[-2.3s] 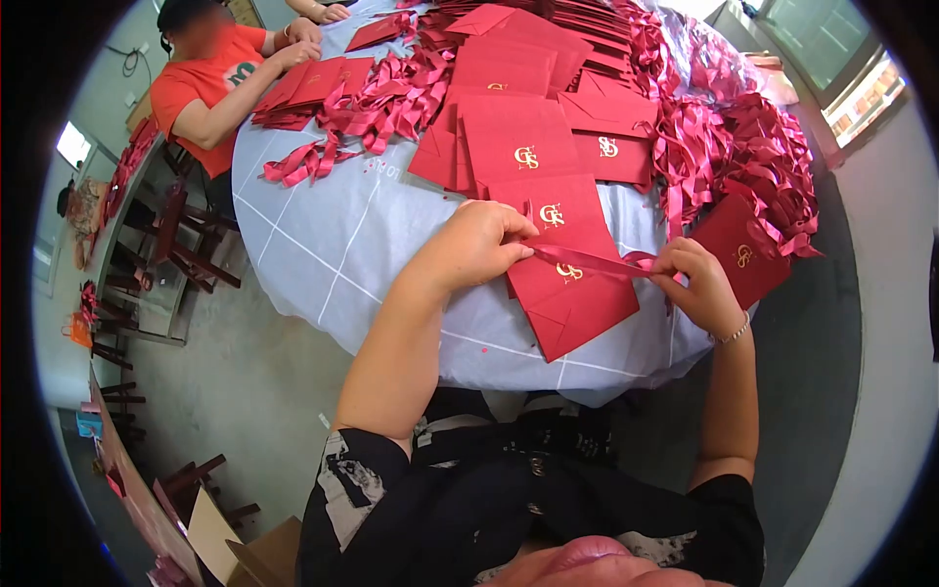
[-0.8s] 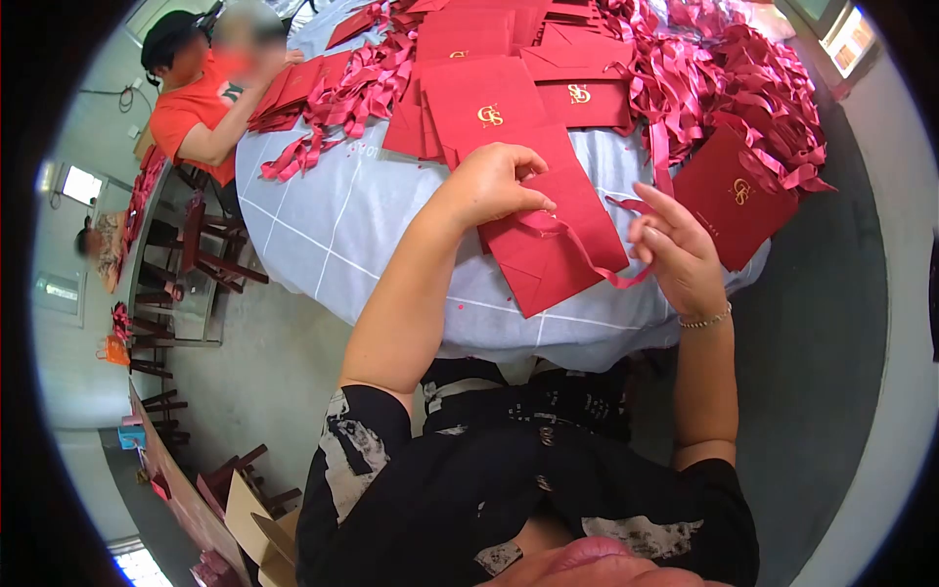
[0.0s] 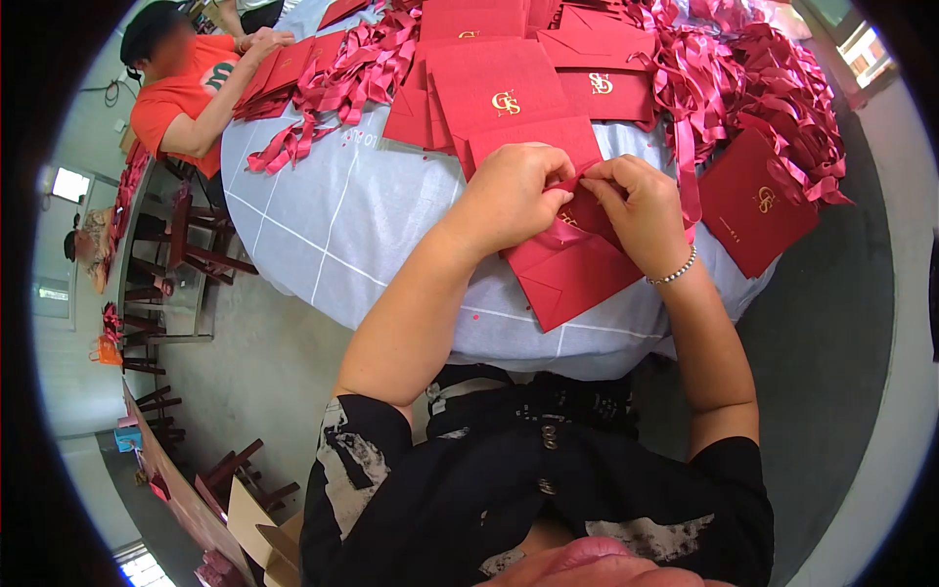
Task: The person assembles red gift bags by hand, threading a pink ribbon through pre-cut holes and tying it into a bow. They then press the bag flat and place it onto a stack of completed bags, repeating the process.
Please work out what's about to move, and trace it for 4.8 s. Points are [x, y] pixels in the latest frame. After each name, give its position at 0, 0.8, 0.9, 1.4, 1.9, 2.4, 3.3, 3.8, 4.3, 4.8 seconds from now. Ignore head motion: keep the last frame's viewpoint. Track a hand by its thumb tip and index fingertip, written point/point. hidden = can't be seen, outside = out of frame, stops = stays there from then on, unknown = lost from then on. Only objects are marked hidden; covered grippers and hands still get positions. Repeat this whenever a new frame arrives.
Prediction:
red gift bag with gold logo: [569, 264] [568, 271] [569, 270] [578, 267] [587, 278] [590, 279] [605, 318] [615, 232] [607, 207] [582, 229]
pink satin ribbon: [565, 232] [575, 231] [575, 229] [575, 230] [642, 251] [619, 232] [600, 182] [591, 145] [587, 107] [590, 135]
pink satin ribbon: hidden hidden hidden hidden hidden [690, 225] [690, 225] [690, 225] [690, 225] [689, 164]
left hand: [565, 194]/[564, 177] [571, 194]/[564, 181] [572, 194]/[565, 182] [574, 195]/[570, 184] [588, 219]/[588, 209] [595, 235]/[596, 225] [609, 256]/[615, 251] [576, 170]/[574, 167] [496, 114]/[511, 106] [537, 146]/[525, 145]
right hand: [591, 184]/[593, 179] [602, 187]/[609, 186] [604, 186]/[611, 186] [601, 187]/[612, 179] [609, 197]/[606, 183] [637, 121]/[641, 115] [598, 129]/[591, 135] [694, 121]/[664, 107] [622, 261]/[622, 211] [657, 214]/[654, 196]

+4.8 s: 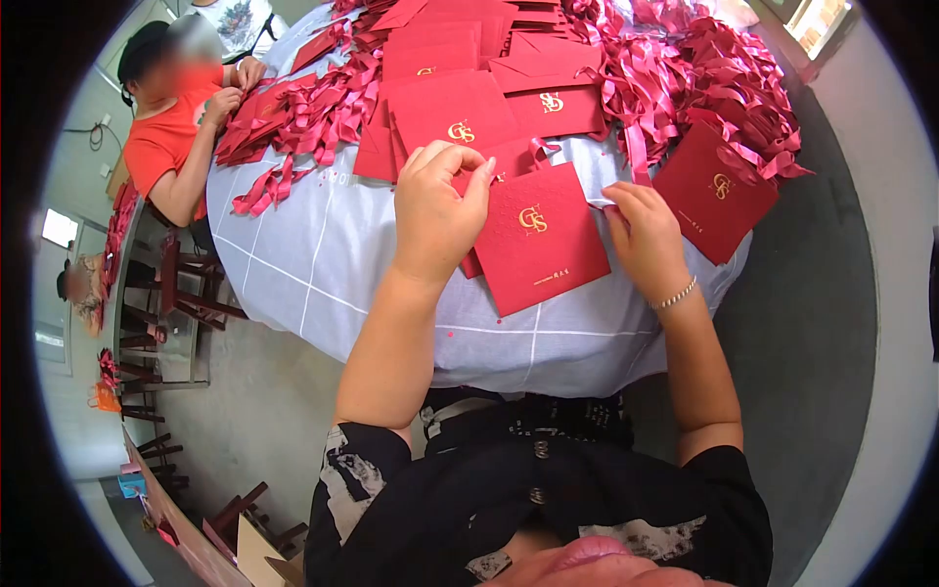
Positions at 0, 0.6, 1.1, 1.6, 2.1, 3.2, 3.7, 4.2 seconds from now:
red gift bag with gold logo: [540, 238] [533, 244] [530, 252] [537, 257] [537, 255] [539, 248] [534, 252] [532, 259]
pink satin ribbon: [637, 164] [637, 176] [633, 173] [635, 180] [632, 173] [626, 170] [621, 168] [619, 157]
left hand: [490, 168]/[479, 168] [477, 205]/[500, 183] [510, 199]/[511, 187] [506, 218]/[504, 192] [512, 208]/[502, 196] [492, 190]/[492, 188] [492, 191]/[491, 189] [501, 199]/[499, 192]
right hand: [613, 216]/[608, 199] [540, 187]/[546, 178] [528, 185]/[535, 180] [535, 186]/[543, 180] [533, 189]/[540, 183] [540, 197]/[543, 190] [528, 206]/[527, 202] [522, 203]/[526, 201]

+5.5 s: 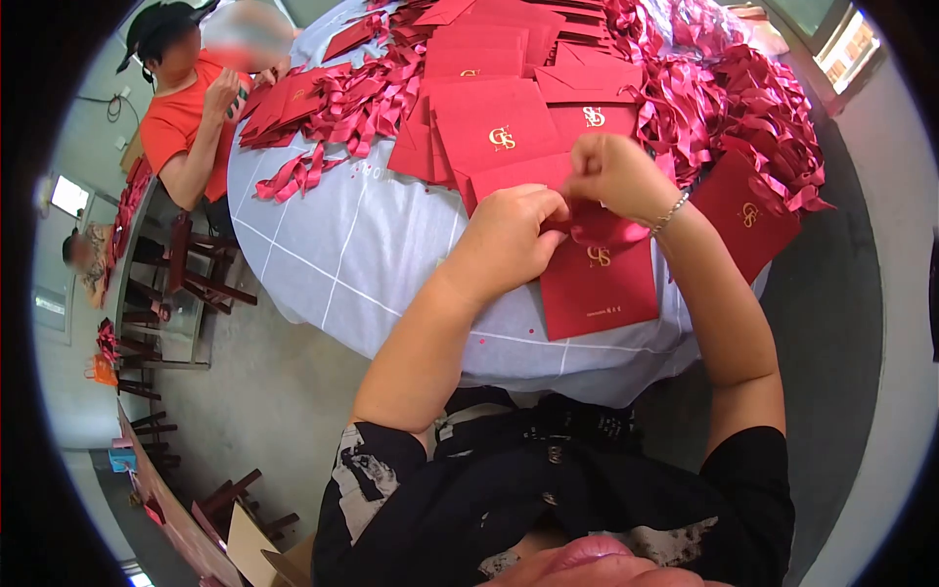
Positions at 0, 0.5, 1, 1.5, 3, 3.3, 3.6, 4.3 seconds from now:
red gift bag with gold logo: [597, 279] [575, 265] [568, 270] [570, 279] [574, 293] stops
pink satin ribbon: hidden [578, 170] [586, 174] [582, 178] [585, 185] [587, 185] [588, 186] [583, 178]
pink satin ribbon: [616, 232] [578, 238] [619, 267] [656, 239] [582, 263] stops
left hand: [555, 236]/[557, 219] [535, 208]/[520, 203] [584, 208]/[569, 192] [579, 247]/[563, 214] [581, 232]/[573, 219] [584, 236]/[573, 220] stops
right hand: [568, 186]/[585, 178] [613, 257]/[611, 244] [676, 295]/[671, 282] [711, 222]/[708, 205] [605, 241]/[600, 228] [602, 235]/[611, 231] [605, 233]/[616, 234] [605, 224]/[609, 226]

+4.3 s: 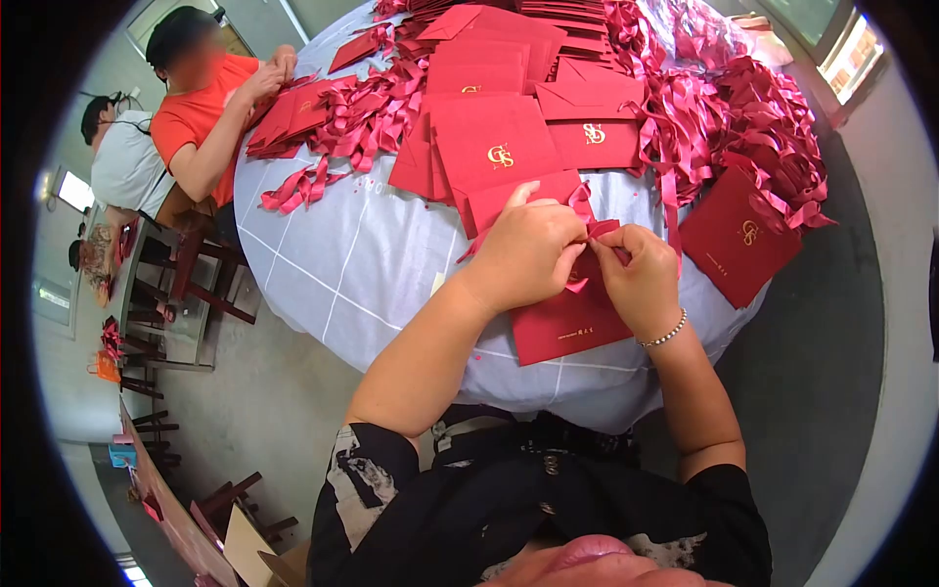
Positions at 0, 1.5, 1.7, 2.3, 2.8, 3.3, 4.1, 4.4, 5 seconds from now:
red gift bag with gold logo: [569, 311] [609, 311] [613, 309] [588, 334] [628, 285] [729, 246] stops
red gift bag with gold logo: [506, 194] [506, 194] [506, 194] [506, 194] [506, 194] [551, 242] [550, 252] [562, 276] [566, 287]
pink satin ribbon: [580, 198] [559, 233] [559, 242] [608, 254] hidden hidden hidden hidden hidden
pink satin ribbon: [577, 282] [612, 307] [587, 339] [583, 216] [635, 228] hidden hidden hidden hidden
pink satin ribbon: hidden hidden hidden hidden hidden [668, 245] [661, 221] [625, 210] [629, 184]
left hand: [578, 251]/[576, 243] [582, 303]/[590, 299] [581, 310]/[595, 305] [595, 279]/[593, 277] [584, 236]/[585, 217] [539, 217]/[523, 190] [543, 246]/[512, 201] [544, 254]/[520, 216] [549, 266]/[544, 208]
right hand: [602, 244]/[605, 246] [593, 204]/[585, 211] [566, 213]/[568, 240] [602, 165]/[598, 162] [682, 269]/[685, 268] [764, 272]/[783, 272] [663, 274]/[670, 257] [612, 255]/[598, 234] [565, 236]/[571, 233]

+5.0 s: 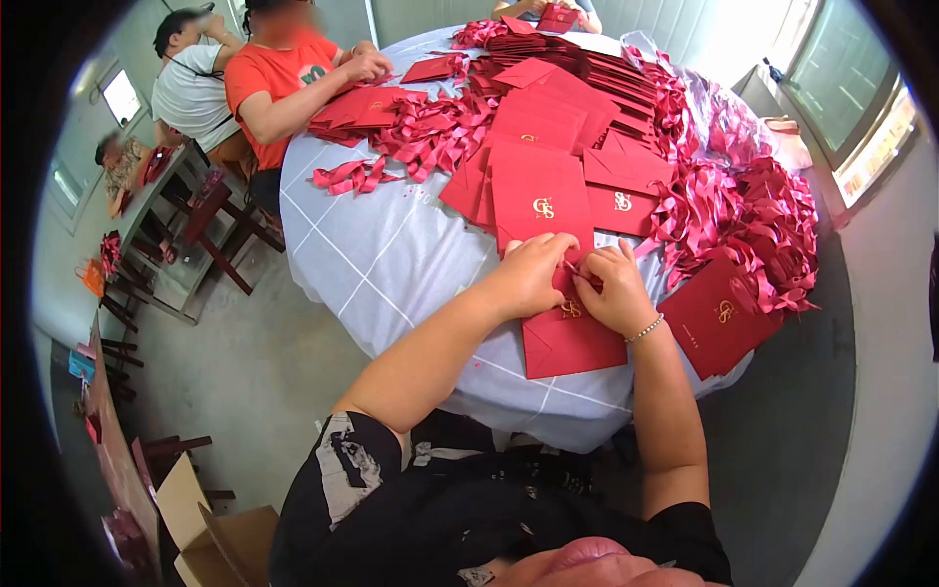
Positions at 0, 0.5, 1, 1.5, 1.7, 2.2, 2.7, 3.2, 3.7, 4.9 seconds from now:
pink satin ribbon: [646, 247] [651, 246] [645, 253] [635, 251] stops
left hand: [563, 304]/[570, 253] [552, 281]/[555, 254] [550, 276]/[553, 253] [553, 280]/[556, 256] [557, 282]/[559, 258] [554, 274]/[556, 256] stops
right hand: [582, 281]/[588, 279] [603, 258]/[611, 260] [580, 276]/[574, 270] [571, 272]/[571, 270] [571, 273]/[575, 272] [570, 275]/[572, 272] stops

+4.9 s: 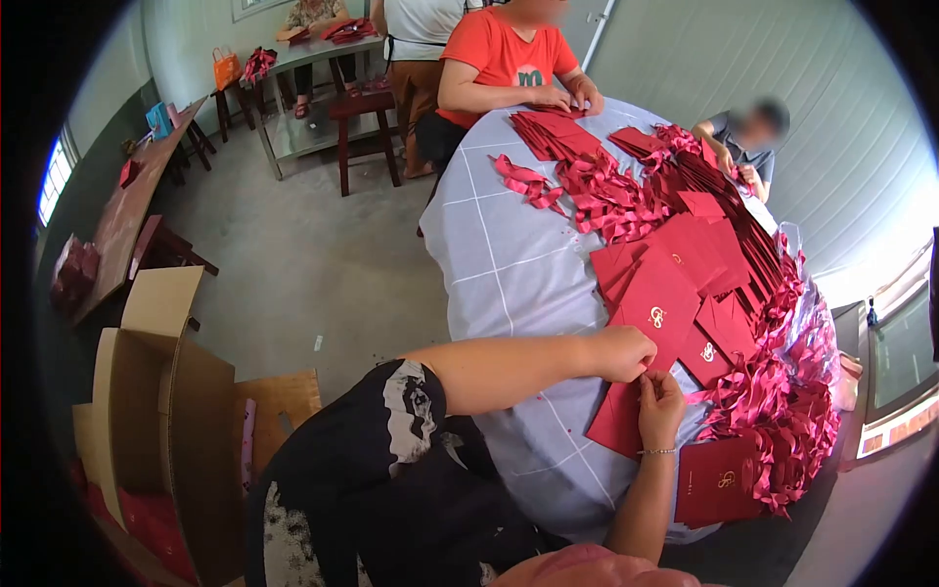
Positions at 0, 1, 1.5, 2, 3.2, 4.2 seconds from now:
red gift bag with gold logo: [619, 417] [623, 417] [637, 418] [645, 420] [648, 415] [647, 412]
pink satin ribbon: [698, 398] [699, 396] [679, 404] [681, 409] [684, 406] [705, 391]
right hand: [641, 376]/[643, 378] [651, 376]/[652, 377] [767, 463]/[769, 437] [818, 516]/[831, 484] [773, 458]/[821, 379] [660, 382]/[659, 385]

